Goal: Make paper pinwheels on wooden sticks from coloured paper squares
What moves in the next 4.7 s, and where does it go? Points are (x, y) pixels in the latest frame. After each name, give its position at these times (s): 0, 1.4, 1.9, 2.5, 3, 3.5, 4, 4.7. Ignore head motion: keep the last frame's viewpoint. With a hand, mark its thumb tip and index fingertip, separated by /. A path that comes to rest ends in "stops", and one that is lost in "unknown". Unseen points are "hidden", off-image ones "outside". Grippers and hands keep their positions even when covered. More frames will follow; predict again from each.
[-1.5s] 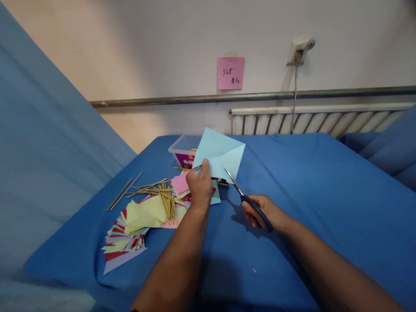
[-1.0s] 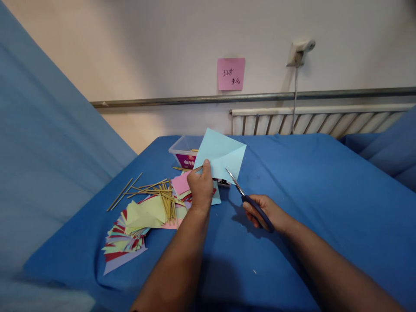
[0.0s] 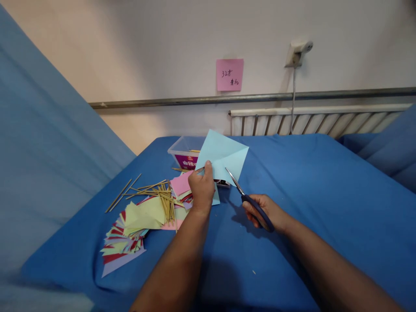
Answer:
light blue paper square: (222, 158) (222, 158) (222, 157) (216, 156) (240, 179) (243, 181) (252, 170) (229, 152)
scissors with dark blue handles: (247, 198) (248, 198) (248, 198) (248, 203) (282, 169) (273, 175) (282, 174) (275, 175)
left hand: (210, 162)/(211, 177) (211, 162)/(211, 179) (212, 162)/(212, 178) (204, 160)/(208, 168) (229, 173)/(228, 171) (229, 168)/(231, 173) (251, 181)/(249, 179) (228, 168)/(225, 169)
right hand: (239, 204)/(248, 214) (239, 203)/(247, 212) (239, 203)/(248, 212) (243, 212)/(252, 218) (273, 170)/(269, 178) (260, 182)/(264, 182) (265, 176)/(274, 183) (264, 176)/(263, 182)

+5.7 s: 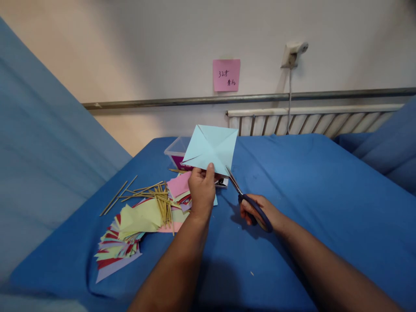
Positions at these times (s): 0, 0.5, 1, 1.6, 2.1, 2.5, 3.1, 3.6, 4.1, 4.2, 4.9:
light blue paper square: (212, 150) (212, 150) (213, 149) (214, 148) (215, 149) (215, 149) (214, 149) (215, 145) (217, 147) (217, 148) (221, 148)

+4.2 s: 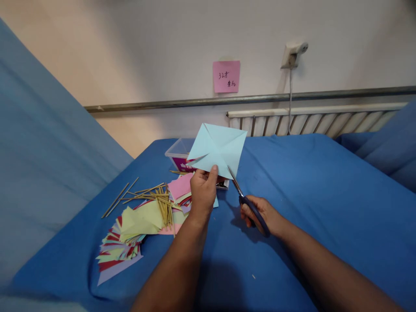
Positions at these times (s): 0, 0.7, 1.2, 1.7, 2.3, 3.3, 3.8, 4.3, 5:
light blue paper square: (218, 150) (221, 149) (222, 149) (222, 148) (224, 149) (225, 149) (227, 148) stops
left hand: (219, 167)/(217, 165) (219, 168)/(217, 166) (220, 168)/(218, 165) (221, 168)/(220, 166) (223, 169)/(221, 166) (225, 168)/(222, 168) stops

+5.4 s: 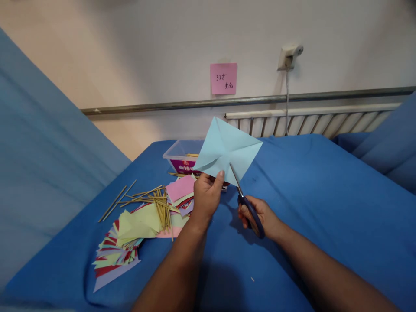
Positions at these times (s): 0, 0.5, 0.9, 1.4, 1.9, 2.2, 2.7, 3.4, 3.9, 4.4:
light blue paper square: (227, 152) (227, 151) (226, 151) (227, 152) (227, 152) (226, 152) (214, 151) (239, 180) (236, 188) (239, 182)
scissors with dark blue handles: (244, 201) (244, 201) (244, 201) (244, 200) (245, 200) (245, 200) (243, 204) (274, 176) (266, 181) hidden
left hand: (226, 171)/(223, 172) (226, 171)/(224, 171) (226, 171)/(224, 174) (226, 173)/(224, 173) (226, 173)/(224, 174) (226, 173)/(224, 173) (217, 169)/(215, 166) (231, 193)/(231, 186) (220, 198)/(227, 185) (222, 183)/(232, 179)
right hand: (238, 207)/(240, 212) (238, 206)/(241, 212) (237, 207)/(241, 213) (238, 207)/(242, 213) (238, 206)/(243, 213) (237, 206)/(243, 214) (237, 212)/(241, 218) (276, 170)/(268, 180) (258, 189)/(263, 192) unknown

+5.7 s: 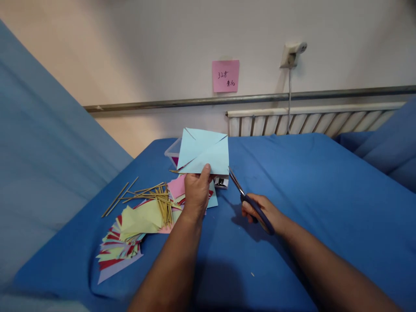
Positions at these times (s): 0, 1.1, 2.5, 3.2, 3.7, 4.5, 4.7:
light blue paper square: (205, 152) (209, 149) (210, 149) (211, 151) (214, 153) stops
left hand: (211, 165)/(208, 157) (214, 166)/(212, 157) (213, 167)/(212, 159) (213, 166)/(212, 159) (217, 168)/(219, 166) stops

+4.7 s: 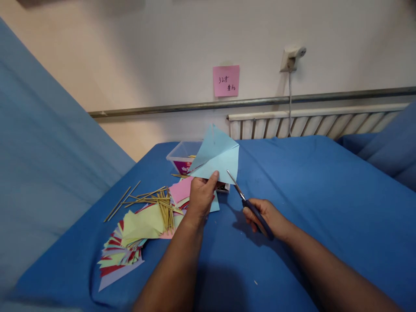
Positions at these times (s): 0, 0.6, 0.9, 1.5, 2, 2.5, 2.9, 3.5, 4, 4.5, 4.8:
light blue paper square: (218, 156) (223, 158) (222, 158) (225, 166) (218, 164) stops
left hand: (219, 172)/(221, 169) (222, 175)/(224, 172) (222, 175)/(224, 173) (223, 175)/(224, 172) (215, 171)/(211, 165) (208, 168)/(205, 169) (208, 168)/(205, 169) (208, 168)/(205, 170) stops

